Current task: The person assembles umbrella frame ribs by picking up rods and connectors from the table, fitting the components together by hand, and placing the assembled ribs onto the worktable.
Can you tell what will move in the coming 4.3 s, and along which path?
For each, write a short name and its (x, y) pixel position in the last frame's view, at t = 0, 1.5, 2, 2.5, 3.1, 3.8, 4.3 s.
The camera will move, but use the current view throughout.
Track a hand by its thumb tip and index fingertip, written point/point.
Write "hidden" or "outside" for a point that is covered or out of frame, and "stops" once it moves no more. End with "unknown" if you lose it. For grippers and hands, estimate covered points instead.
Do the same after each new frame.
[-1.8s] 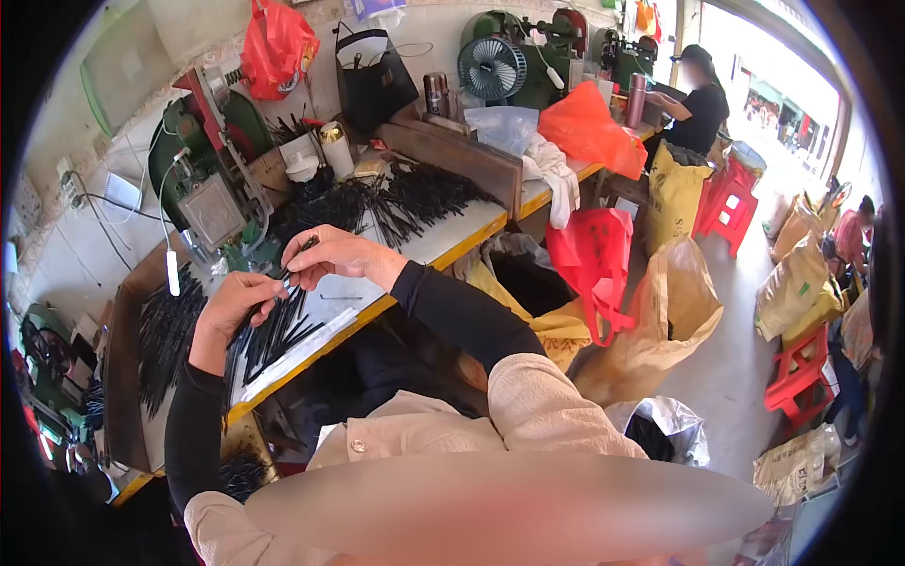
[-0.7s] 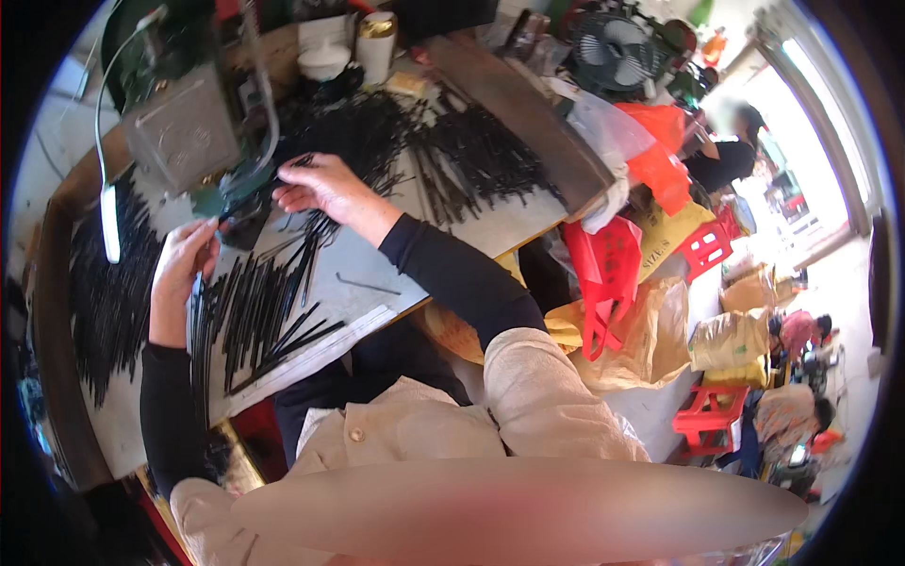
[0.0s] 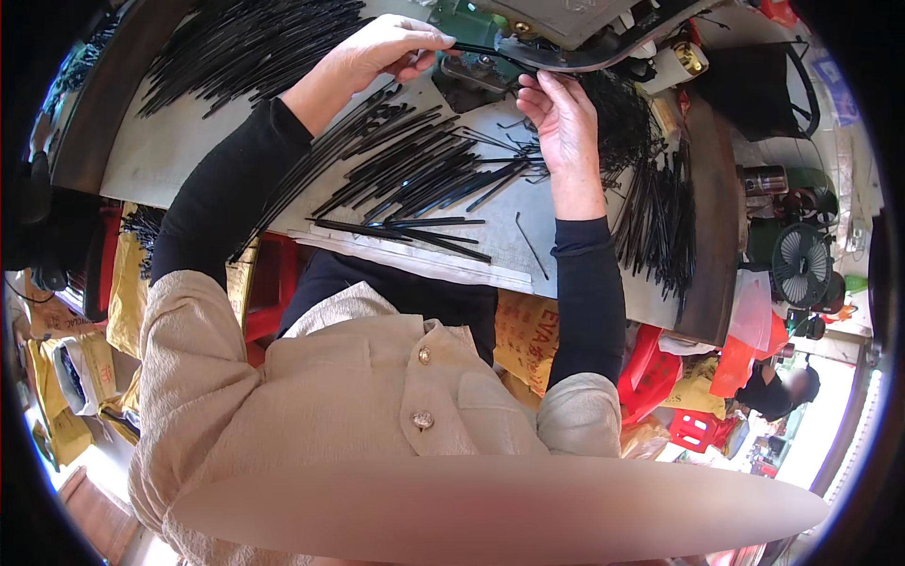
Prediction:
black folding umbrella rib assembly: (492, 52) (496, 73) (507, 139) (478, 153) (476, 152) (489, 145) (491, 145)
left hand: (454, 41)/(439, 63) (453, 47)/(447, 65) (404, 73)/(398, 67) (464, 54)/(464, 64) (461, 60)/(466, 59) (477, 59)/(480, 50) (483, 56)/(486, 49)
right hand: (547, 75)/(540, 70) (555, 80)/(559, 71) (497, 114)/(491, 108) (473, 128)/(464, 110) (473, 125)/(464, 110) (488, 110)/(476, 95) (490, 108)/(478, 96)

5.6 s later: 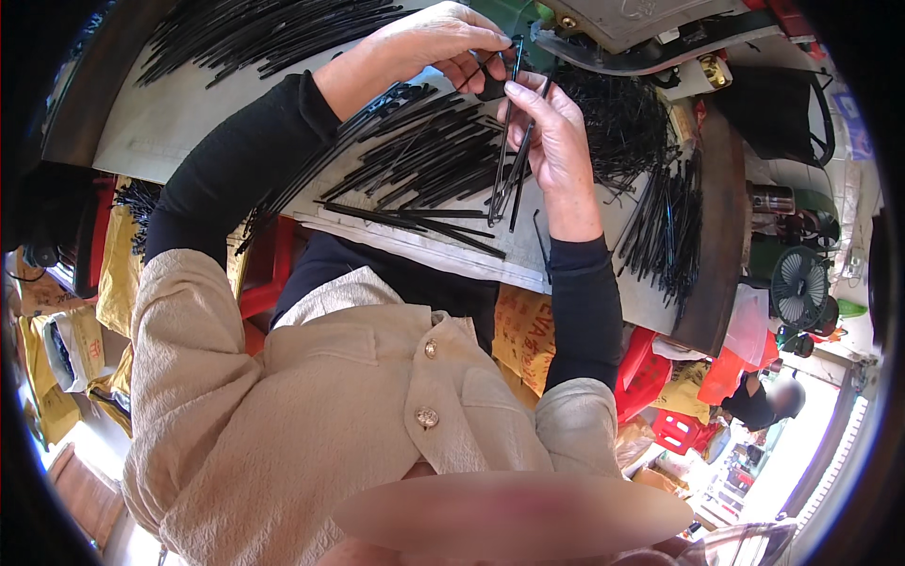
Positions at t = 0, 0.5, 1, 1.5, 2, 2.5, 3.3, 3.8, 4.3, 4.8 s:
black folding umbrella rib assembly: (515, 149) (513, 150) (512, 147) (514, 146) (513, 147) (627, 194) hidden hidden hidden hidden
long thin black rod: hidden (432, 125) (435, 127) (437, 128) (433, 125) (625, 222) hidden hidden hidden hidden
short black channel strut: hidden hidden hidden hidden hidden hidden hidden (428, 97) (443, 88) (445, 79)
thin hooked wire connector: hidden hidden hidden hidden hidden hidden hidden (558, 124) (540, 93) (516, 96)
left hand: (512, 41)/(505, 56) (511, 55)/(492, 76) (511, 52)/(492, 75) (514, 51)/(494, 74) (512, 45)/(500, 72) (457, 82)/(435, 85) (463, 106)/(454, 95) (485, 85)/(476, 81) (492, 72)/(492, 67) (487, 60)/(491, 60)
right hand: (515, 84)/(510, 81) (513, 78)/(505, 73) (511, 75)/(504, 75) (516, 74)/(507, 73) (520, 66)/(507, 71) (615, 149)/(605, 142) (588, 150)/(589, 144) (583, 139)/(584, 132) (549, 109)/(557, 104) (528, 104)/(527, 98)

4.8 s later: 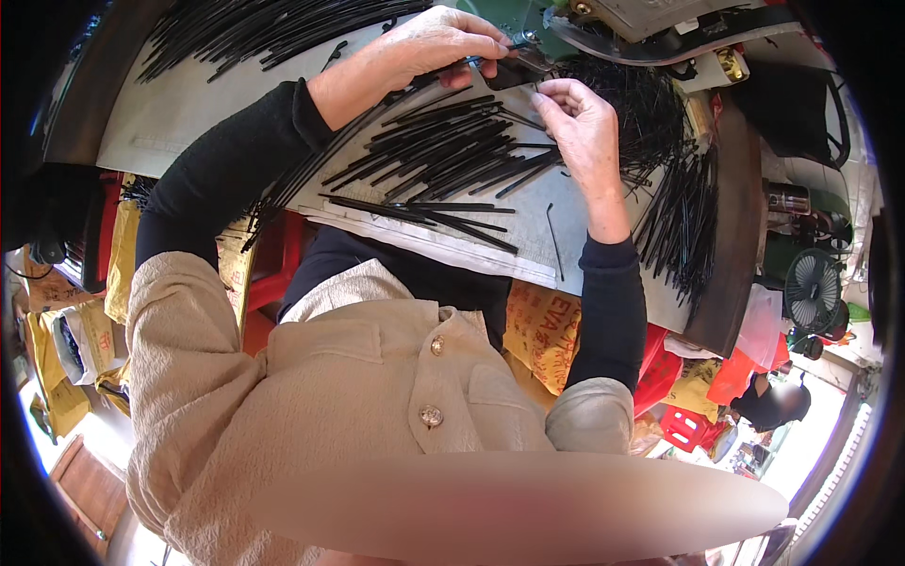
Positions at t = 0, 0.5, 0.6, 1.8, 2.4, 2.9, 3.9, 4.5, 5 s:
short black channel strut: (455, 68) (455, 68) (455, 68) (467, 47) (483, 88) (553, 97) (534, 143) (548, 145) (550, 141)
thin hooked wire connector: (529, 85) (514, 74) (514, 73) hidden hidden hidden hidden hidden hidden
black rib with joint fitting: hidden hidden hidden hidden hidden (360, 61) (403, 66) (448, 75) (452, 77)
left hand: (498, 48)/(503, 48) (507, 52)/(509, 56) (505, 51)/(509, 53) (524, 34)/(521, 48) (548, 57)/(546, 72) (404, 9)/(395, 2) (475, 27)/(464, 20) (512, 35)/(511, 21) (514, 38)/(514, 26)
right hand: (541, 94)/(540, 88) (524, 81)/(520, 84) (524, 81)/(520, 84) unknown

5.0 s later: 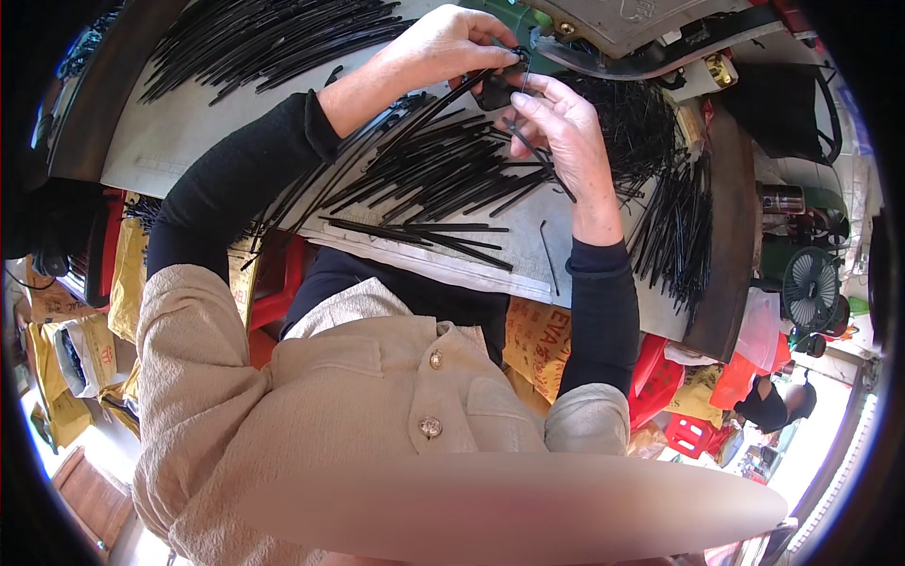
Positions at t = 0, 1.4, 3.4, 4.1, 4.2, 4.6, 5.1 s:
short black channel strut: (542, 160) hidden (544, 60) (542, 61) (542, 61) (553, 60) (546, 61)
black rib with joint fitting: (445, 99) (440, 95) (508, 46) (510, 49) (509, 49) (522, 50) (514, 51)
left hand: (504, 58)/(504, 46) (484, 52)/(474, 61) (503, 41)/(493, 58) (496, 42)/(486, 56) (495, 42)/(485, 55) (502, 40)/(489, 60) (498, 47)/(486, 56)
right hand: (522, 94)/(510, 83) (469, 116)/(460, 126) (580, 75)/(564, 66) (580, 77)/(566, 69) (578, 76)/(564, 68) (594, 81)/(585, 73) (592, 86)/(584, 74)

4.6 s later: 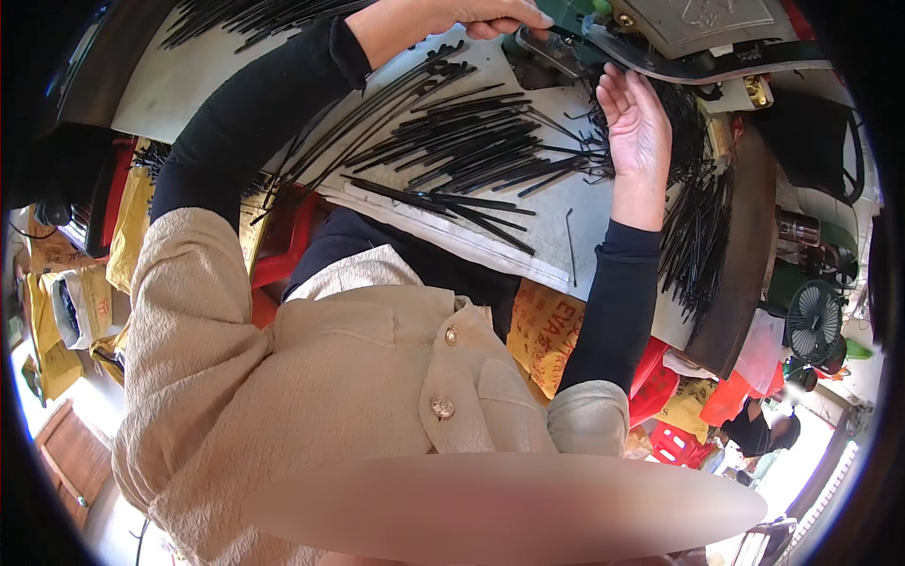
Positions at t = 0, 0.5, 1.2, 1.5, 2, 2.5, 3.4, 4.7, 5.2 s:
short black channel strut: (594, 47) (585, 47) (554, 87) (548, 121) (539, 132) (539, 139) (523, 156) (529, 132) (533, 133)
black rib with joint fitting: (563, 33) (553, 32) (537, 69) (551, 100) (548, 114) (545, 120) (527, 136) (536, 113) (537, 115)
long thin black rod: hidden hidden hidden hidden hidden (360, 135) (394, 98) (415, 95) (420, 86)
left hand: (546, 19)/(529, 37) (539, 26)/(525, 34) (527, 64)/(502, 72) (453, 59)/(446, 55) (457, 59)/(449, 53) (456, 54)/(449, 47) (541, 48)/(538, 52) (567, 27)/(559, 37) (559, 27)/(552, 42)
right hand: (631, 73)/(622, 64) (628, 78)/(622, 65) (541, 95)/(546, 73) (552, 95)/(537, 85) (572, 82)/(537, 79) (548, 92)/(525, 86) (523, 106)/(508, 90) (548, 76)/(533, 62) (554, 72)/(536, 67)

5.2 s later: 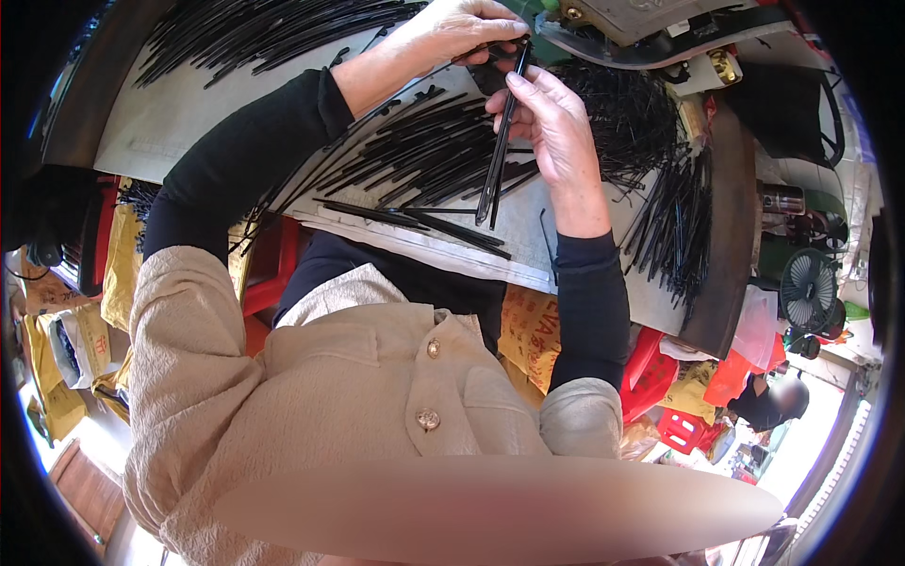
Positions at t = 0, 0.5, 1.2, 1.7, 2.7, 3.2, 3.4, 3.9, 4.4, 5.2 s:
short black channel strut: (503, 139) (509, 137) (515, 160) (521, 161) (518, 161) (517, 163) (517, 164) (517, 161) (517, 161) (650, 209)
black rib with joint fitting: (506, 120) (511, 118) (495, 127) (495, 125) (494, 126) (493, 127) (493, 127) (493, 127) (493, 125) (641, 207)
long thin black rod: (389, 102) (384, 95) (427, 127) (427, 128) (420, 123) (419, 121) (419, 122) (419, 118) (420, 114) (634, 226)
left hand: (521, 30)/(516, 46) (506, 34)/(501, 46) (520, 45)/(508, 63) (519, 44)/(501, 62) (517, 38)/(500, 66) (517, 37)/(500, 65) (518, 38)/(500, 66) (518, 42)/(501, 59) (519, 39)/(503, 57) (510, 69)/(486, 85)
right hand: (519, 76)/(502, 73) (520, 76)/(506, 71) (520, 65)/(514, 65) (518, 60)/(511, 64) (519, 58)/(507, 66) (522, 55)/(504, 69) (523, 56)/(504, 70) (522, 56)/(504, 70) (523, 55)/(505, 68) (653, 153)/(645, 152)

